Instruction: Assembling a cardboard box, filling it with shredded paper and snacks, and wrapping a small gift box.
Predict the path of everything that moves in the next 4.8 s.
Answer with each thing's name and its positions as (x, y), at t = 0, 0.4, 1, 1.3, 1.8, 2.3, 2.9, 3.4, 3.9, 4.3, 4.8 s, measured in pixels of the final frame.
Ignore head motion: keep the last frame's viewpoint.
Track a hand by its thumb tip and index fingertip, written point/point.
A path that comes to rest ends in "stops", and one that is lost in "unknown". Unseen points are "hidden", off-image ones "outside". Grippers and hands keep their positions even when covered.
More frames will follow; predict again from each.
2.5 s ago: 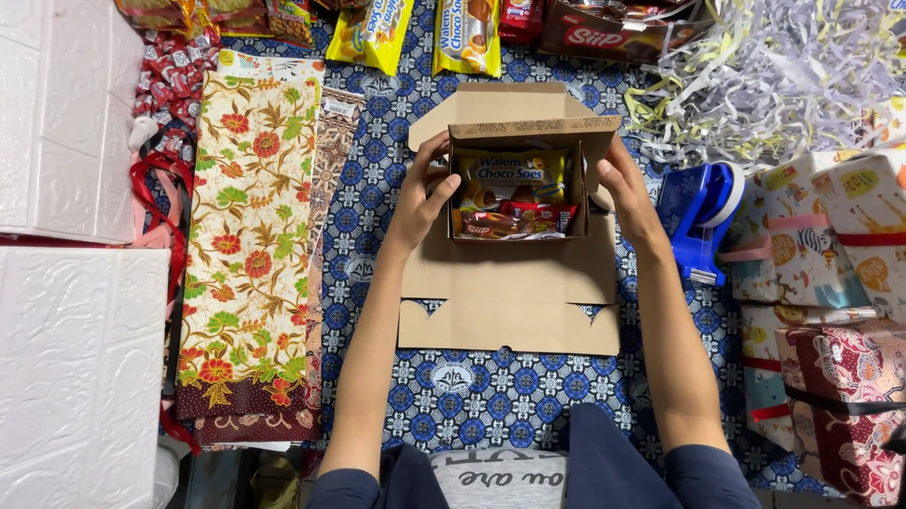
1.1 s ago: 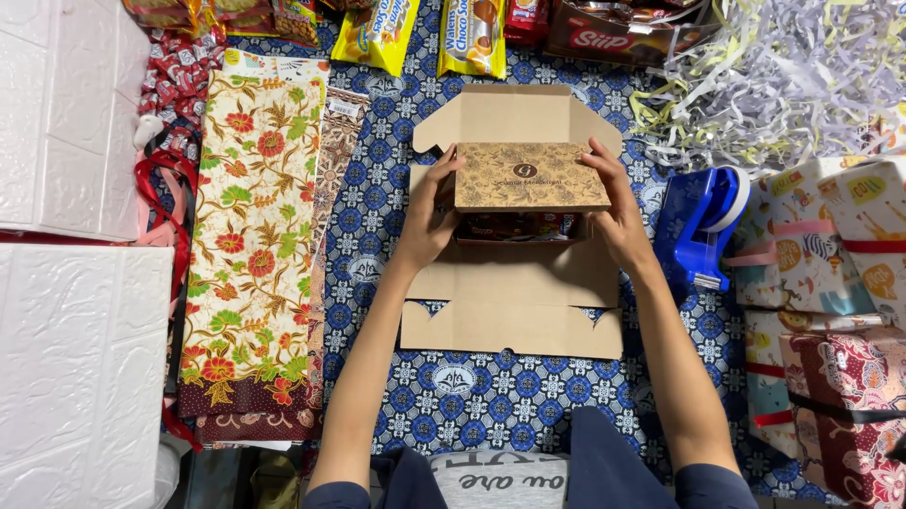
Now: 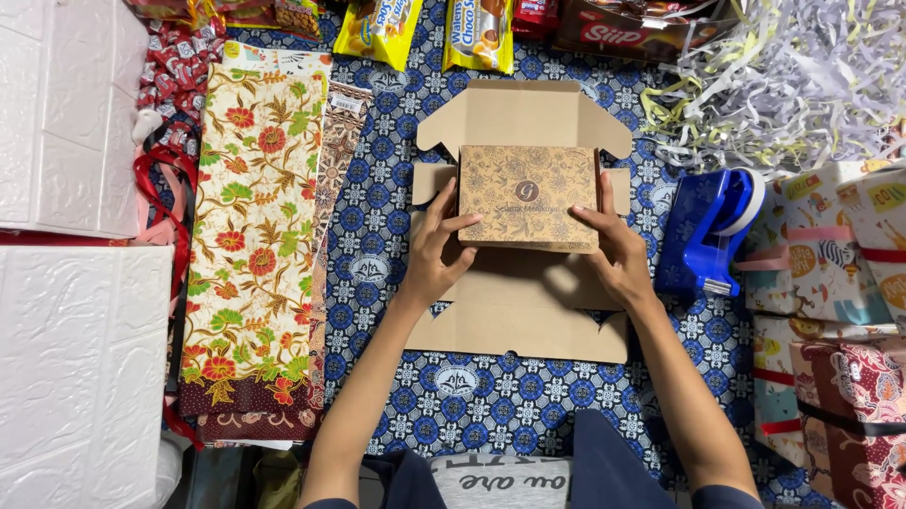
small patterned brown gift box: (528, 198) (526, 197) (526, 196) (527, 195) (545, 91) (537, 83) stops
left hand: (475, 248)/(479, 219) (477, 249)/(482, 225) (476, 247)/(489, 226) (476, 242)/(489, 223) (487, 143)/(501, 122) (482, 124)/(488, 96) (486, 127)/(488, 94) (483, 125)/(490, 95) (482, 124)/(490, 95) (482, 124)/(490, 95) (479, 127)/(493, 102)
right hand: (583, 249)/(573, 209) (579, 250)/(567, 213) (570, 246)/(566, 215) (570, 241)/(564, 216) (601, 133)/(591, 96) (581, 126)/(579, 88) (579, 126)/(583, 88) (575, 128)/(580, 93) stops

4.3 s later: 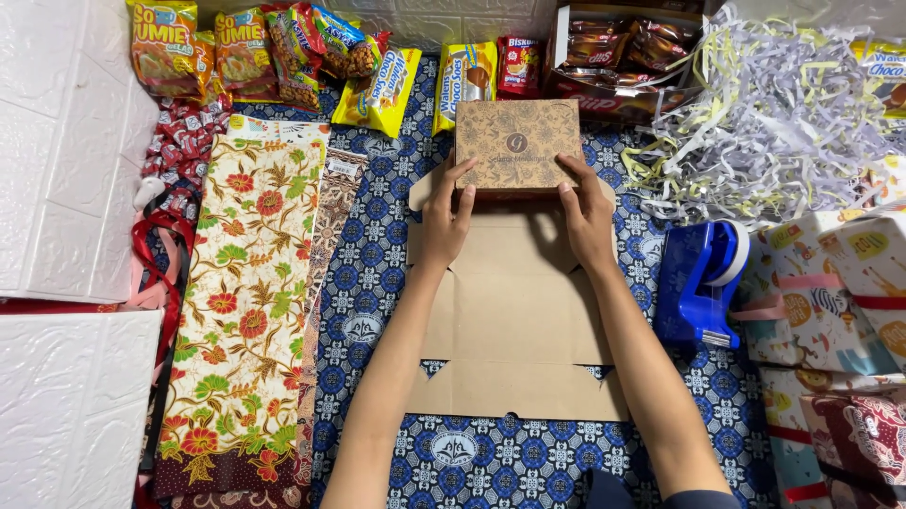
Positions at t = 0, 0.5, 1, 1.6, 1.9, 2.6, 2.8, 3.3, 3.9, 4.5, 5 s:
small patterned brown gift box: (518, 147) (516, 149) (513, 144) (513, 144) (513, 144) (513, 144) (513, 144) (513, 144) (513, 144) (514, 149) (502, 105)
floral wrapping paper sheet: (251, 297) (251, 297) (251, 297) (251, 297) (248, 300) (527, 359) (541, 301) (564, 295) (555, 301) (558, 322) (558, 322)
left hand: (471, 184)/(478, 158) (468, 188)/(480, 165) (344, 181)/(345, 162) (296, 303)/(263, 288) (234, 324)/(237, 310) (302, 500)/(346, 465) (299, 271)/(326, 230) (499, 324)/(519, 279) (468, 314)/(464, 271) (460, 176)/(439, 160) (402, 123)/(388, 78)
right hand: (565, 183)/(562, 155) (564, 183)/(560, 156) (607, 185)/(601, 160) (616, 187)/(612, 171) (632, 187)/(631, 170) (682, 264)/(700, 243) (801, 227)/(825, 233) (674, 252)/(724, 210) (562, 283)/(581, 245) (562, 175)/(590, 159) (572, 209)/(582, 157)

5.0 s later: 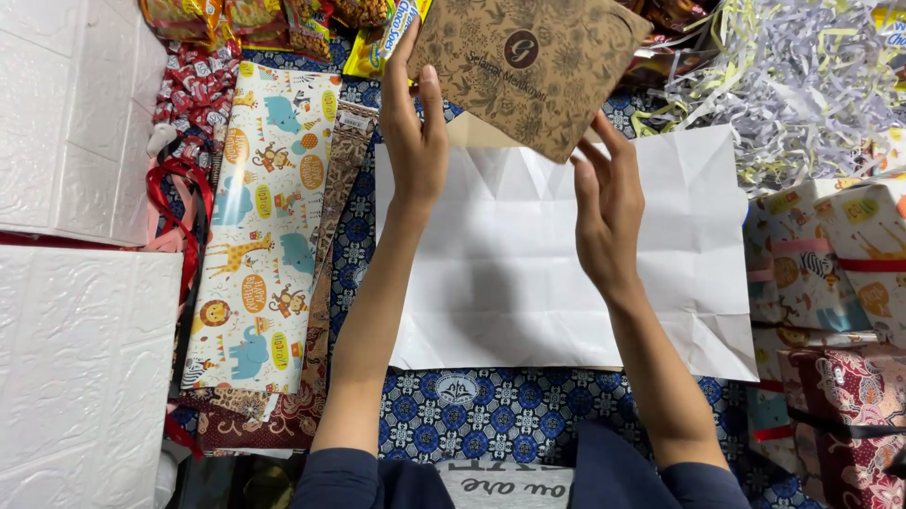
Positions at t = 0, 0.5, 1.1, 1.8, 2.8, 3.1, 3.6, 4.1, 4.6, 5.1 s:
small patterned brown gift box: (524, 59) (528, 229) (517, 239) (527, 234) (522, 190) (524, 192) (529, 193) stops
floral wrapping paper sheet: (563, 257) (563, 257) (579, 255) (583, 203) (534, 136) stops
left hand: (426, 74)/(414, 26) (481, 168)/(497, 160) (397, 204)/(397, 195) (403, 286)/(418, 277) (442, 214)/(440, 188) (457, 225)/(457, 194) (463, 225)/(462, 194) stops
right hand: (586, 163)/(598, 114) (517, 359)/(525, 302) (706, 286)/(751, 261) (723, 118)/(735, 122) (597, 189)/(606, 164) (582, 233)/(588, 201) (585, 234)/(592, 206) stops

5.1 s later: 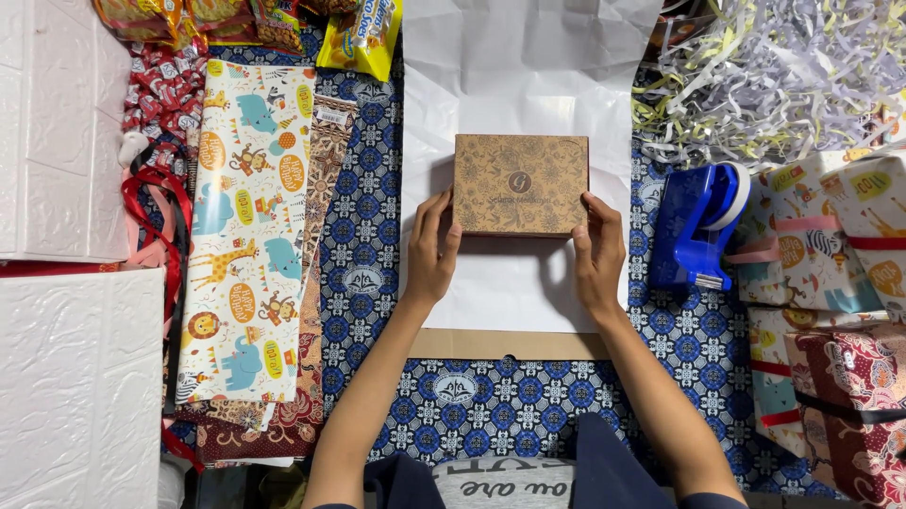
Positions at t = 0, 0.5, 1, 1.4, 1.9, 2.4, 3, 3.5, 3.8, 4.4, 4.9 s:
left hand: (456, 224)/(453, 192) (457, 225)/(453, 192) (457, 225)/(453, 192) (457, 224)/(453, 192) (457, 225)/(454, 192) (457, 225)/(452, 191) (455, 226)/(465, 199) (456, 225)/(466, 198) (459, 222)/(468, 194) (496, 241)/(491, 219) (489, 202)/(491, 186)
right hand: (584, 226)/(590, 198) (584, 227)/(590, 198) (583, 227)/(590, 198) (584, 227)/(590, 198) (585, 227)/(591, 198) (584, 227)/(590, 198) (569, 240)/(575, 222) (518, 333)/(513, 292) (521, 326)/(526, 316) (547, 278)/(540, 279) (538, 194)/(544, 196)

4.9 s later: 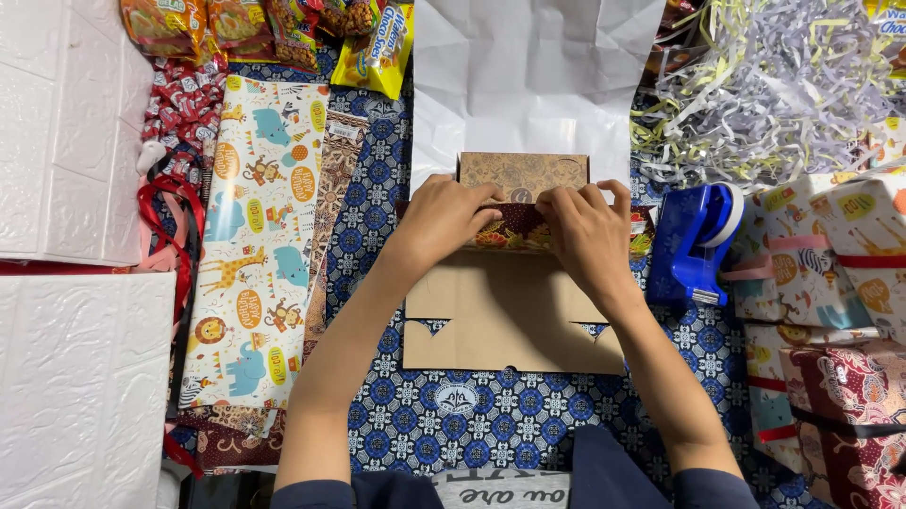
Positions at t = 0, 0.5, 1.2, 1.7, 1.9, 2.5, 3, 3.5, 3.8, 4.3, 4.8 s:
floral wrapping paper sheet: (524, 134) (526, 131) (524, 134) (526, 133) (523, 130) (519, 131) (536, 212) (528, 213) stops
left hand: (494, 213)/(496, 198) (475, 192)/(465, 165) (381, 195)/(378, 175) (522, 269)/(547, 229) (527, 272)/(546, 230) (513, 265)/(544, 227) (520, 302)/(523, 270) (513, 288)/(508, 293) (471, 275)/(458, 285) (439, 243)/(432, 234) (433, 244)/(397, 207)
right hand: (542, 206)/(547, 208) (535, 198)/(546, 169) (535, 201)/(550, 151) (533, 188)/(553, 133) (535, 90)/(546, 32) (569, 77)/(580, 77) (563, 263)/(544, 253) (551, 271)/(532, 259) (543, 275)/(528, 259) (528, 279)/(523, 251) (545, 274)/(526, 255)

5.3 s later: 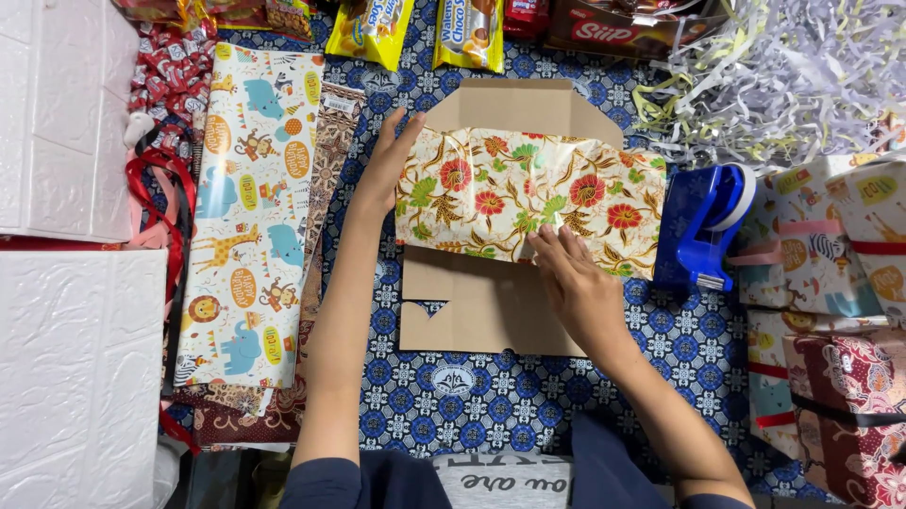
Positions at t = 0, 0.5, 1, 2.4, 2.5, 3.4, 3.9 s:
left hand: (426, 116)/(404, 107) (383, 109)/(384, 88) (531, 238)/(547, 199) (530, 242)/(545, 204) (529, 241)/(545, 203) (534, 310)/(525, 304) (527, 275)/(527, 260)
right hand: (541, 260)/(528, 241) (546, 264)/(530, 240) (605, 215)/(589, 202) (638, 131)/(655, 103) (637, 139)/(648, 110) (530, 249)/(491, 209) (526, 249)/(489, 212)

